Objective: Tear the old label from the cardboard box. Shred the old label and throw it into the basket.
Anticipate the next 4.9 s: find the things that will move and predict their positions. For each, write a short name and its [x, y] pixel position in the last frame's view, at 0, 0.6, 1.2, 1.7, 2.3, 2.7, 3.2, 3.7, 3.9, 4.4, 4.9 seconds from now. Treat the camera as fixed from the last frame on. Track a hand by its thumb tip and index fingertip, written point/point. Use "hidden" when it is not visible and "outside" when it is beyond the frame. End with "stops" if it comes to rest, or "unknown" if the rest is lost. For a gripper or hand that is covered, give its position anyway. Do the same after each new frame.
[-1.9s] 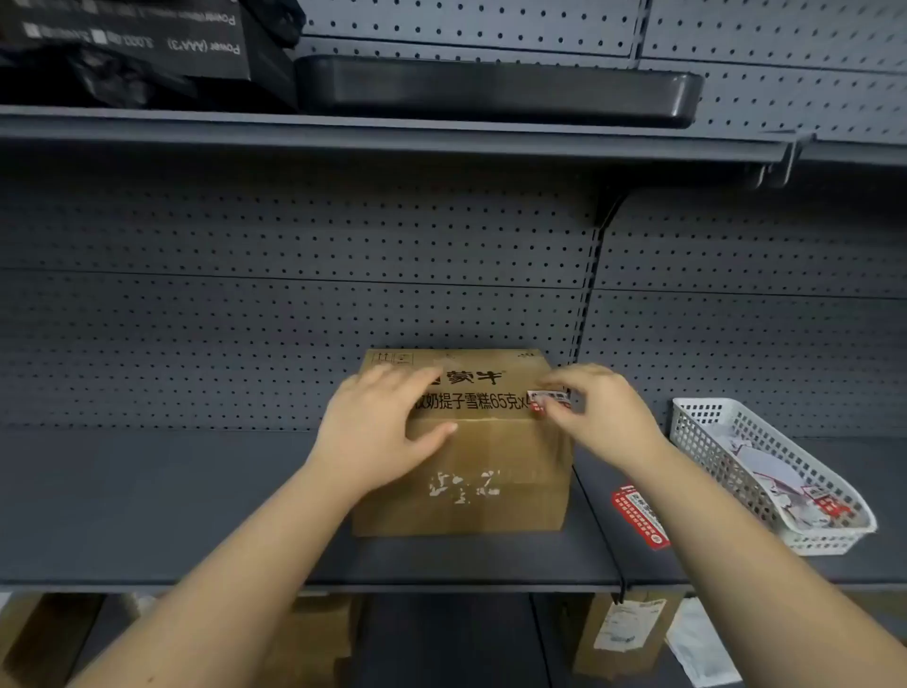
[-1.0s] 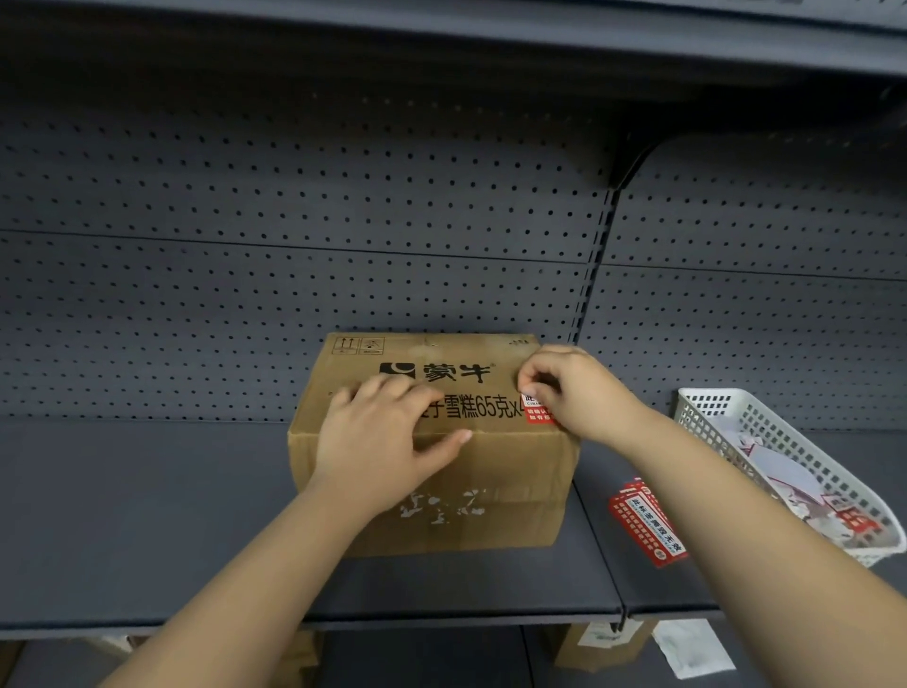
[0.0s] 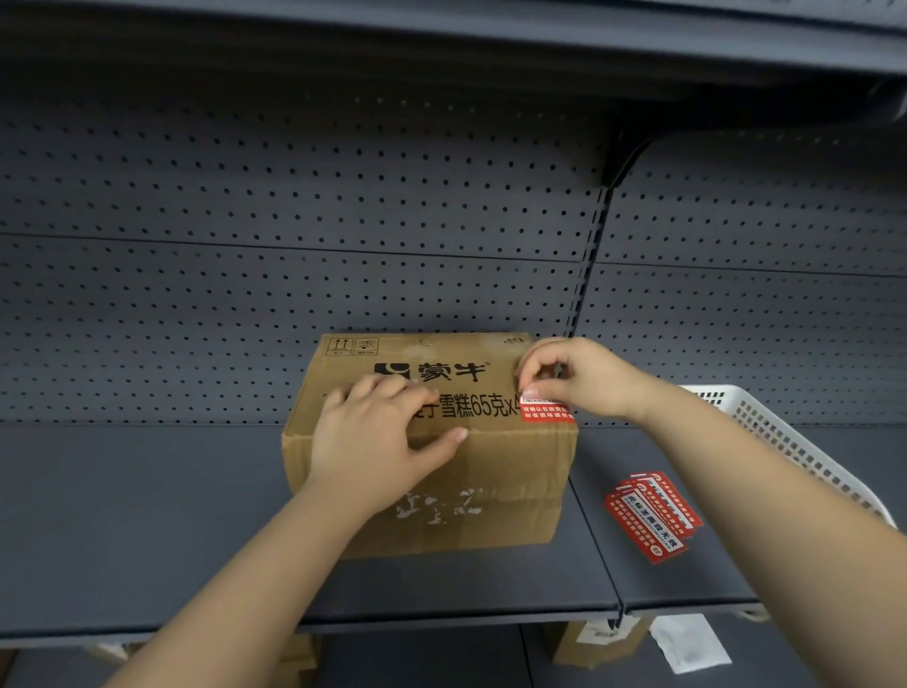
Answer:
red and white sticker label: [546, 409] [580, 407] [605, 406] [630, 422] [611, 488] [627, 466] [633, 463] [652, 458] [678, 472] [711, 487] [761, 495]
left hand: [465, 425]/[438, 390] [464, 427]/[436, 392] [464, 428]/[437, 393] [466, 423]/[421, 394] [604, 468]/[596, 444] [583, 438]/[578, 444] [620, 462]/[609, 452] [653, 452]/[639, 428] [670, 465]/[670, 461] [715, 495]/[705, 483] [756, 508]/[729, 472]
right hand: [521, 394]/[516, 391] [598, 410]/[603, 410] [633, 393]/[629, 395] [640, 412]/[645, 400] [605, 485]/[598, 447] [644, 491]/[664, 441] [654, 462]/[650, 447] [660, 472]/[664, 456] [686, 473]/[726, 451] [722, 485]/[719, 480] [765, 507]/[766, 503]

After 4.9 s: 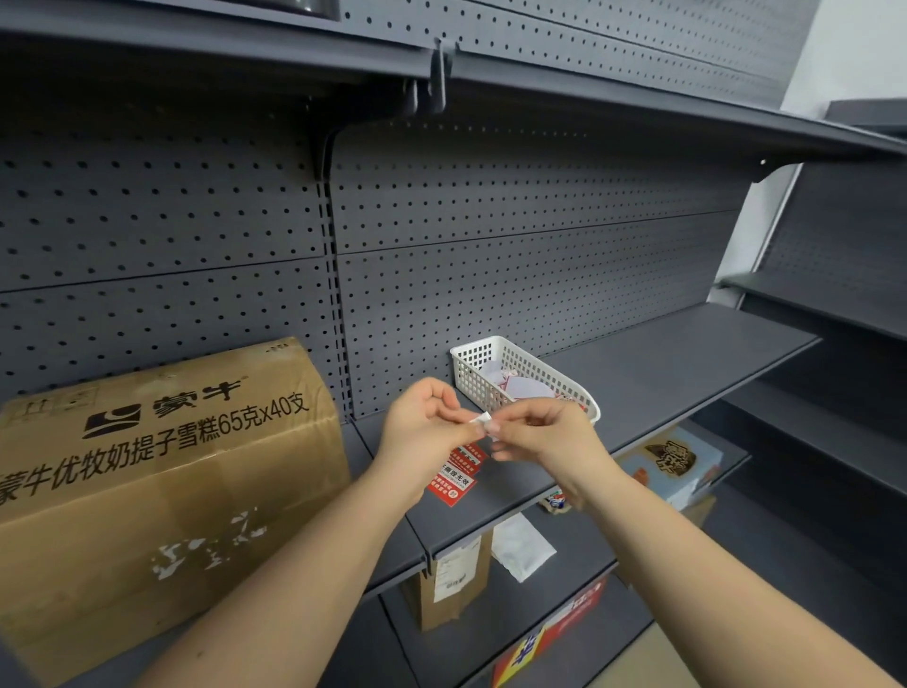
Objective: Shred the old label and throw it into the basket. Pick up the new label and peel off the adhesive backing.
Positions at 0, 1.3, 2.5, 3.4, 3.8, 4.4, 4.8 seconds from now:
red and white sticker label: [452, 479] [452, 479] [446, 452] [494, 459] [482, 500] [507, 508] [556, 458]
left hand: [484, 431]/[459, 410] [450, 474]/[442, 430] [399, 488]/[398, 474] [456, 500]/[474, 499] [470, 511]/[496, 515] [497, 512]/[517, 520] [519, 476]/[537, 481]
right hand: [487, 428]/[487, 424] [526, 401]/[509, 387] [456, 477]/[458, 431] [489, 494]/[487, 477] [489, 510]/[479, 497] [512, 509]/[501, 509] [580, 465]/[575, 472]

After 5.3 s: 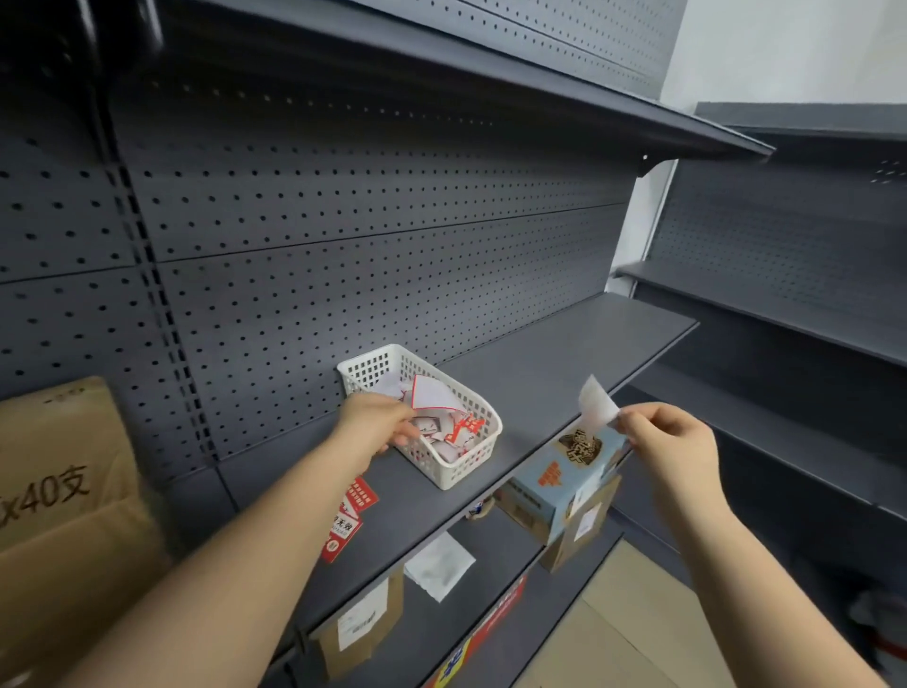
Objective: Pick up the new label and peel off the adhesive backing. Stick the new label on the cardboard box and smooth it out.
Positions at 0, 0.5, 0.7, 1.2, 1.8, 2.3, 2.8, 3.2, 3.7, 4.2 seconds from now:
red and white sticker label: [597, 406] [491, 430] [396, 456] [257, 543] outside outside outside outside outside outside
left hand: [409, 412]/[415, 419] [395, 434]/[395, 416] [377, 458]/[394, 465] [210, 578]/[225, 573] outside outside outside outside outside outside
right hand: [624, 424]/[610, 426] [521, 436]/[510, 439] [420, 469]/[407, 481] [296, 519]/[307, 514] outside outside outside/[17, 675] outside/[16, 665] outside/[32, 664] [42, 682]/[91, 675]

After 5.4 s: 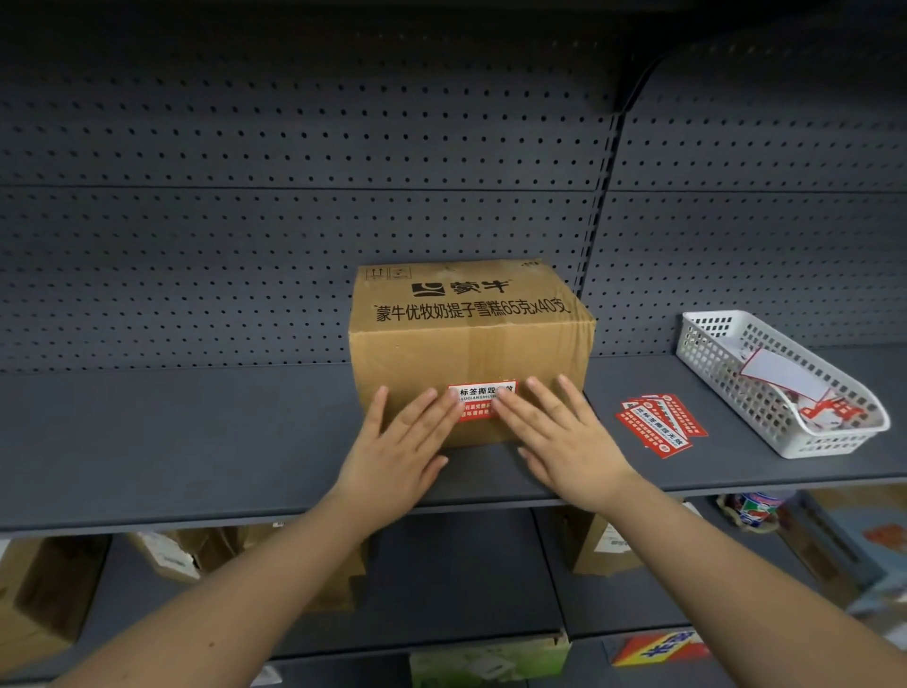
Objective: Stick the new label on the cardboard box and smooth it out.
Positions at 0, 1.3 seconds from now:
left hand: [443, 455]/[451, 400] [423, 453]/[432, 401]

